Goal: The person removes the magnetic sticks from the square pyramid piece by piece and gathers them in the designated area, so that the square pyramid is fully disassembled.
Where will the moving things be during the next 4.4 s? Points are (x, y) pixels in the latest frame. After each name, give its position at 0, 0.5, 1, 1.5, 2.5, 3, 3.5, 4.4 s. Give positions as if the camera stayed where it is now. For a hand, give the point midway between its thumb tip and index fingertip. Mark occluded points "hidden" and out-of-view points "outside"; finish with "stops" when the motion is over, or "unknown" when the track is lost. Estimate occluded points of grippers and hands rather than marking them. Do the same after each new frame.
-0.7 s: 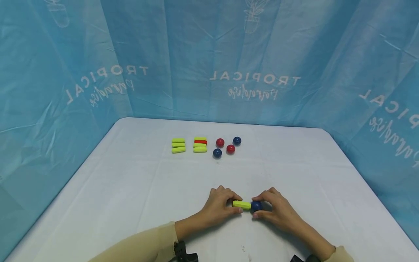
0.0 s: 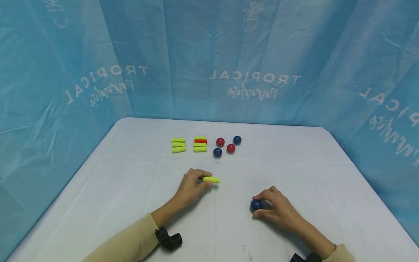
yellow magnetic stick: (211, 180) (180, 153) stops
dark blue magnetic ball: (256, 205) (256, 205) (256, 206) (255, 205) (256, 206) (256, 206) (253, 195) (242, 148)
left hand: (208, 179) (176, 153) (174, 152) (181, 161) (170, 152) (190, 184) (197, 213) (197, 214)
right hand: (248, 207) (248, 206) (248, 206) (248, 206) (248, 207) (248, 206) (244, 194) (237, 148)

